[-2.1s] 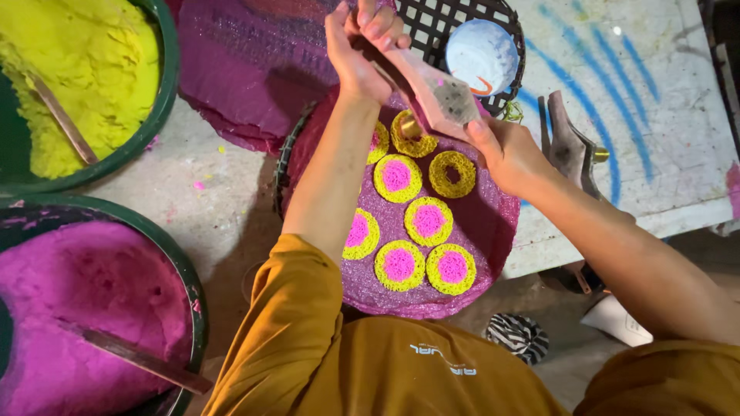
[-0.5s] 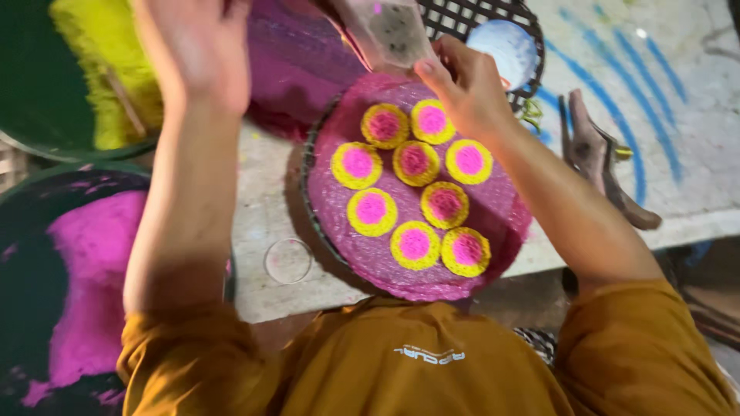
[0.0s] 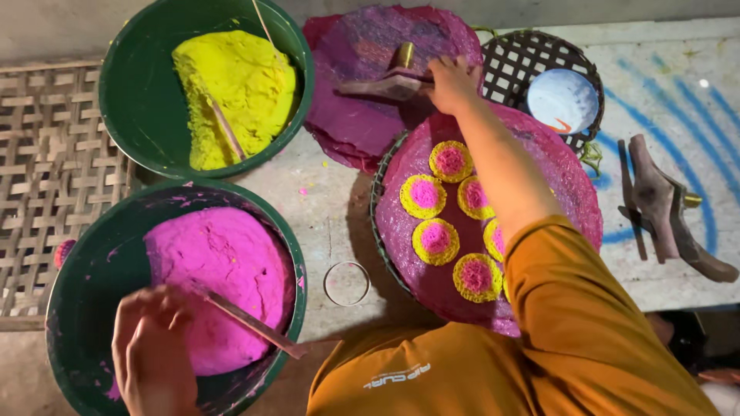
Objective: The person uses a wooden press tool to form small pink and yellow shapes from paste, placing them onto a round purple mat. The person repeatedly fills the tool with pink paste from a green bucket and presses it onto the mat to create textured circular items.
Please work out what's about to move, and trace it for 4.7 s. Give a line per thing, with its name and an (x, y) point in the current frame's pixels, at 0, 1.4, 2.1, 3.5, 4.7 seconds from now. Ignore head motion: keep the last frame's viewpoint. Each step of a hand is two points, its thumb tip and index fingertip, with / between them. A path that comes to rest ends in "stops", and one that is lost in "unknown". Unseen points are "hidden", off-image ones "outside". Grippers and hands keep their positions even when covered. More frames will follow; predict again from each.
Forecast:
wooden press with brass nozzle and pink-stained plunger: (395, 84) (451, 79) stops
purple mat with yellow and pink rounds: (480, 214) (493, 212) (495, 192) outside outside
left hand: (145, 319)/(155, 298) (386, 198)/(379, 198) (380, 197)/(370, 190) (682, 35)/(695, 22) (449, 271)/(403, 279)
right hand: (420, 92)/(429, 62) (566, 171)/(573, 166) (571, 132)/(575, 129) outside (653, 166)/(662, 141)

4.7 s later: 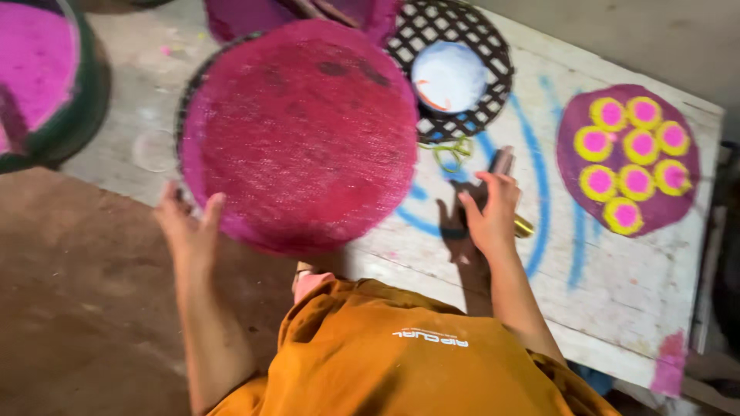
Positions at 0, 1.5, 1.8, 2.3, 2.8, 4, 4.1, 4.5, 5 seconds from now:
wooden press with brass nozzle and pink-stained plunger: (324, 9) (313, 13) (242, 180) (4, 341) outside outside outside outside outside
white ring mold: (154, 151) (238, 147) (249, 162) stops
wooden spatula with pink paste: (12, 121) (12, 121) (12, 121) (12, 121) (12, 121) outside outside outside outside
left hand: (222, 195)/(170, 178) (208, 172)/(208, 164) (253, 222)/(243, 193) (26, 322)/(83, 286) outside outside outside outside outside
right hand: (465, 198)/(481, 178) (336, 74)/(339, 88) (304, 231)/(311, 202) (33, 345)/(113, 300) outside outside outside outside outside

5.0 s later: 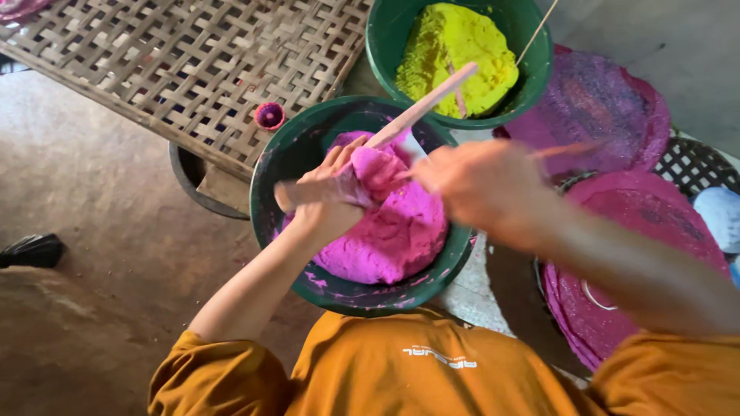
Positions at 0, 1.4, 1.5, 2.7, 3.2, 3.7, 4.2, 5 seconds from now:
wooden press with brass nozzle and pink-stained plunger: (353, 173) (342, 160) (351, 174) (341, 150) (327, 116) (328, 94) (620, 238) (722, 295)
white ring mold: (601, 291) (601, 291) (601, 291) (601, 291) (601, 291) (601, 291) (601, 291) (609, 274)
wooden spatula with pink paste: (462, 168) (505, 192) (504, 183) (482, 184) (398, 201) (411, 209) (449, 229) (449, 229)
left hand: (367, 191)/(366, 145) (378, 189)/(380, 164) (372, 187)/(376, 154) (368, 162)/(362, 138) (356, 129)/(347, 101) (347, 111)/(317, 67) (557, 280)/(572, 257) (717, 328)/(726, 301)
right hand: (444, 186)/(436, 181) (509, 208)/(493, 192) (527, 205)/(506, 186) (485, 201)/(468, 184) (424, 217)/(411, 185) (425, 218)/(410, 193) outside/(683, 147) outside/(711, 296)

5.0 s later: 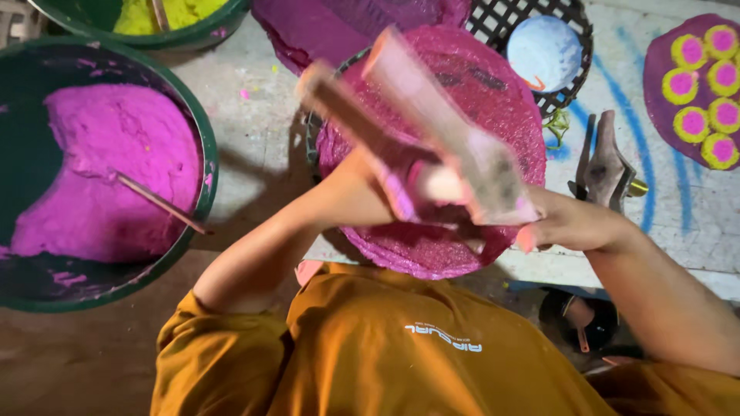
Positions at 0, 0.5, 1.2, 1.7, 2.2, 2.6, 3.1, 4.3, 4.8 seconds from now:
wooden press with brass nozzle and pink-stained plunger: (451, 173) (567, 135) (462, 149) (434, 115) (439, 109) (408, 112) (544, 147) (590, 199) (585, 203)
white ring mold: (423, 168) (411, 165) (360, 122) (360, 122) (360, 122) (360, 122) (382, 137) (389, 151) (386, 150)
left hand: (437, 214)/(442, 182) (390, 151)/(381, 139) (346, 80)/(378, 41) (318, 39)/(336, 27) (339, 29)/(352, 26) (304, 20)/(323, 27) (401, 169)/(386, 84) (401, 136)/(403, 134) (385, 161)/(388, 126)
right hand: (496, 247)/(464, 175) (560, 230)/(521, 176) (542, 179)/(489, 210) (497, 133)/(472, 172) (487, 126)/(488, 181) (461, 134)/(453, 181) (607, 190)/(524, 192) (611, 263)/(543, 214) (604, 265)/(537, 220)

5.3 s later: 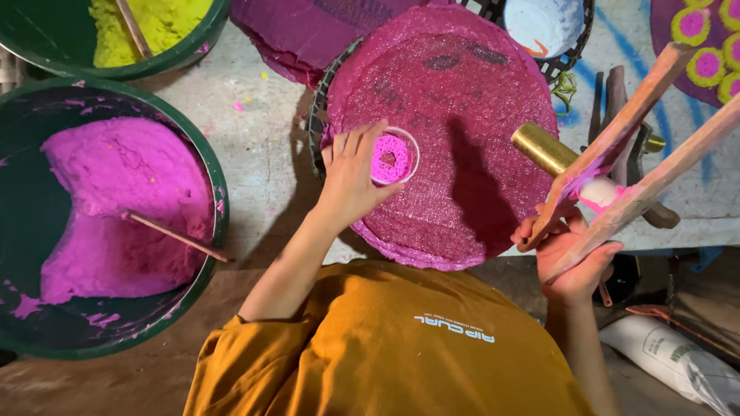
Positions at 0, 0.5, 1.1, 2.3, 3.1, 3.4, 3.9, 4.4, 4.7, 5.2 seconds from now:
wooden press with brass nozzle and pink-stained plunger: (598, 191) (603, 192) (604, 185) (414, 119) (408, 119) (457, 118) (603, 145) (524, 155) (466, 353) (312, 411)
white ring mold: (392, 156) (406, 97) (403, 112) (396, 151) (396, 151) (396, 151) (395, 139) (396, 111) stops
left hand: (402, 186)/(383, 116) (322, 114)/(320, 76) (395, 136)/(395, 123) (275, 45)/(312, 53) (284, 46)/(313, 58) (354, 85)/(379, 68) (398, 172)/(388, 91) (466, 210)/(477, 124) (456, 365)/(489, 310) (253, 396)/(264, 368)
right hand: (631, 252)/(551, 211) (628, 257)/(552, 207) (630, 248)/(551, 198) (466, 124)/(473, 173) (449, 128)/(461, 166) (513, 126)/(520, 172) (650, 195)/(557, 205) (557, 251)/(534, 221) (534, 346)/(527, 293) outside/(406, 385)

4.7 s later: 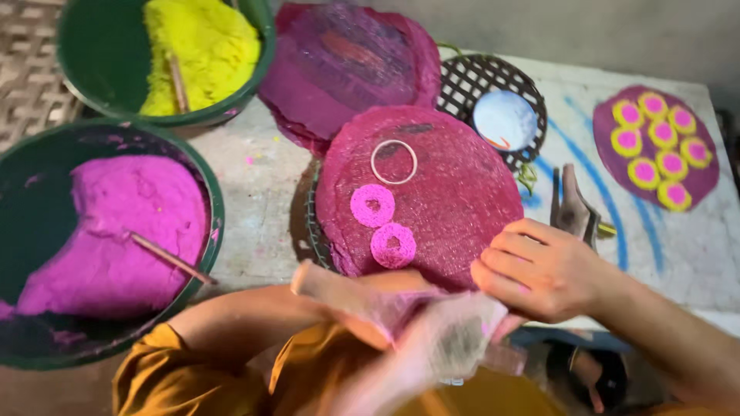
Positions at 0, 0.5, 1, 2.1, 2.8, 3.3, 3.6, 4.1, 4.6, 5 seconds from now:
wooden press with brass nozzle and pink-stained plunger: (428, 329) (289, 364) outside outside outside outside outside outside outside (66, 175)
wooden spatula with pink paste: (169, 258) (169, 258) (169, 258) (122, 259) (75, 206) (48, 202) (71, 205) (10, 230) (88, 234) (101, 249)
left hand: (421, 351)/(453, 304) (237, 359)/(251, 340) outside/(4, 255) outside (48, 254)/(7, 213) (8, 245)/outside (24, 227)/outside outside outside (74, 252)/(94, 223)
right hand: (480, 314)/(472, 264) (360, 373)/(371, 335) (45, 169)/(11, 134) (104, 268)/(91, 259) (33, 234)/(32, 223) (11, 231)/(12, 215) outside (38, 242)/outside (109, 244)/(93, 220) (115, 151)/(125, 90)

